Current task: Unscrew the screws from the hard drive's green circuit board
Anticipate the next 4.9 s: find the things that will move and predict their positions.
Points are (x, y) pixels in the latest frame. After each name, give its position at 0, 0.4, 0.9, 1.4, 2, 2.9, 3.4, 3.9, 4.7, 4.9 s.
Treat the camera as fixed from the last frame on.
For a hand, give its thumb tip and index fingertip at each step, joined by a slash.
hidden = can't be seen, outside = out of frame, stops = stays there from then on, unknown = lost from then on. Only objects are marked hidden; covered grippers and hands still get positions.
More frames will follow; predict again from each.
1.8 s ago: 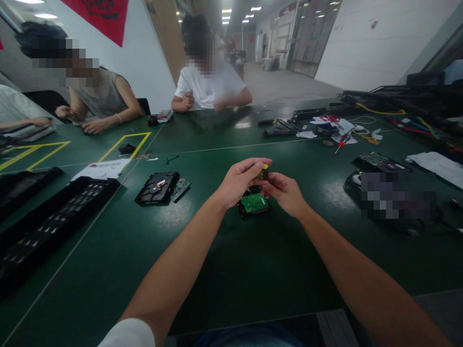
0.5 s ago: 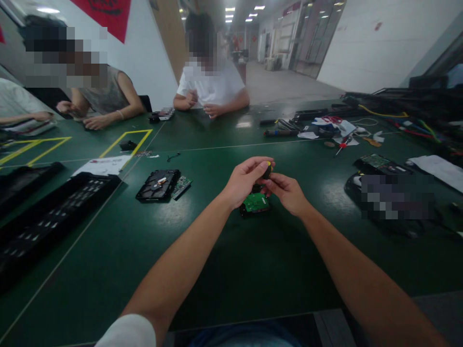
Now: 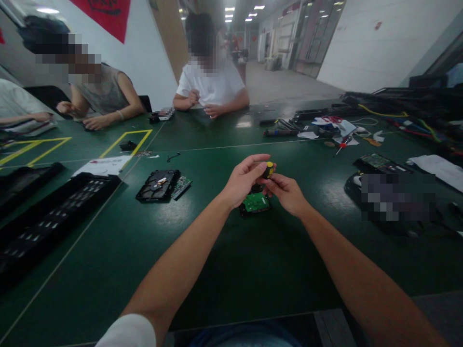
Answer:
left hand: (269, 164)/(271, 159) (272, 170)/(273, 163) (268, 166)/(271, 158) (270, 166)/(275, 160) (269, 165)/(274, 161) (271, 169)/(271, 159) (276, 174)/(265, 169) (274, 173)/(275, 161) (279, 175)/(279, 167) (277, 174)/(280, 166)

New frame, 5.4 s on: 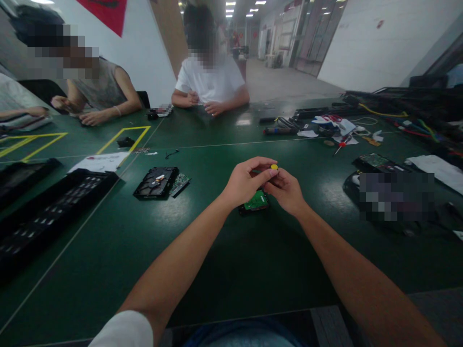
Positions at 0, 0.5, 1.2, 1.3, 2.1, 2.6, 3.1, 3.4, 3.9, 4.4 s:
left hand: (275, 171)/(278, 165) (275, 171)/(278, 165) (270, 167)/(275, 158) (269, 168)/(275, 157) (270, 164)/(277, 153) (271, 168)/(272, 160) (269, 167)/(274, 158) (273, 170)/(274, 158) (267, 168)/(277, 157) (275, 168)/(279, 161)

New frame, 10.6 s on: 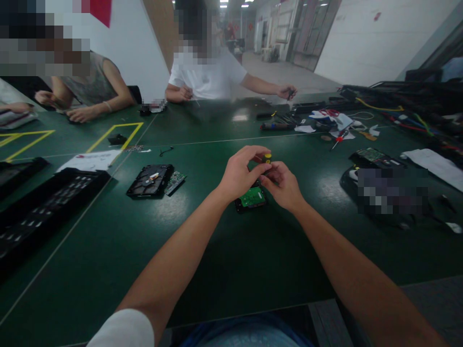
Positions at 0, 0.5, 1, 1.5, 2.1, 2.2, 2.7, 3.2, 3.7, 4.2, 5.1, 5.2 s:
black and yellow screwdriver: (265, 164) (264, 168) (266, 164) (264, 167) (265, 164) (263, 163) (268, 165) (267, 166) (271, 164) (279, 161) stops
left hand: (266, 165)/(271, 153) (266, 163)/(276, 153) (270, 165)/(273, 153) (266, 163)/(277, 154) (265, 164)/(271, 154) (264, 163)/(270, 152) (267, 165)/(274, 153) (263, 164)/(275, 151) (262, 162)/(273, 146) (259, 164)/(264, 161) (256, 184)/(257, 186) (256, 184)/(257, 186)

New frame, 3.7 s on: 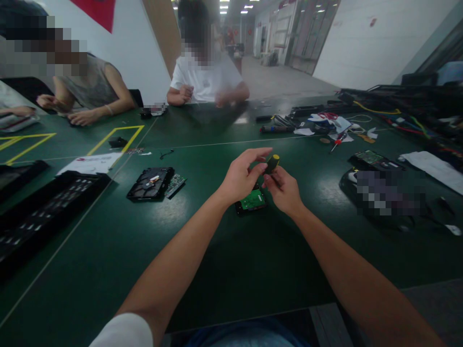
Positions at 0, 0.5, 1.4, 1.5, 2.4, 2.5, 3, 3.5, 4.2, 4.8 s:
black and yellow screwdriver: (271, 167) (278, 164) (278, 164) (278, 164) (275, 166) (275, 167) (274, 167) (275, 167) (277, 166) (286, 166)
left hand: (262, 165)/(272, 149) (259, 167)/(263, 164) (256, 187)/(257, 189) (256, 187)/(257, 188) (253, 186)/(254, 187) (253, 187)/(254, 187) (253, 187)/(253, 188) (253, 187)/(254, 188) (252, 186)/(253, 187) (253, 180)/(254, 181)
right hand: (265, 176)/(263, 172) (270, 173)/(274, 165) (270, 172)/(275, 165) (270, 172)/(275, 166) (266, 174)/(271, 167) (265, 175)/(271, 167) (266, 175)/(271, 167) (266, 175)/(271, 167) (268, 173)/(274, 166) (277, 171)/(280, 168)

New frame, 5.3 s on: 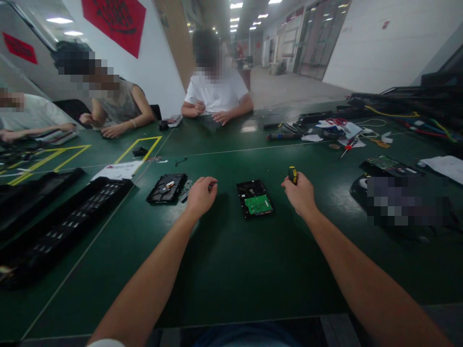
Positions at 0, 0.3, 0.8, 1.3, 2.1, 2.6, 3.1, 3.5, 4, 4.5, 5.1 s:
black and yellow screwdriver: (293, 175) (292, 178) (275, 175) (270, 168) (283, 184) (282, 187) (280, 187) (283, 185) (284, 186) (277, 190) (275, 192)
left hand: (216, 185)/(218, 183) (211, 191)/(213, 189) (218, 191)/(217, 194) (229, 195)/(223, 196) (244, 213)/(243, 191) (244, 214)/(243, 192) (245, 214)/(243, 191) (245, 215)/(243, 191) (244, 214)/(236, 194) (246, 219)/(246, 195) (246, 219)/(247, 199)
right hand: (285, 178)/(285, 180) (280, 175)/(285, 180) (273, 176)/(273, 175) (268, 169)/(270, 168) (276, 187)/(276, 187) (274, 190)/(275, 191) (271, 192)/(272, 192) (276, 192)/(274, 191) (274, 193)/(274, 191) (268, 197)/(268, 196) (266, 198)/(267, 198)

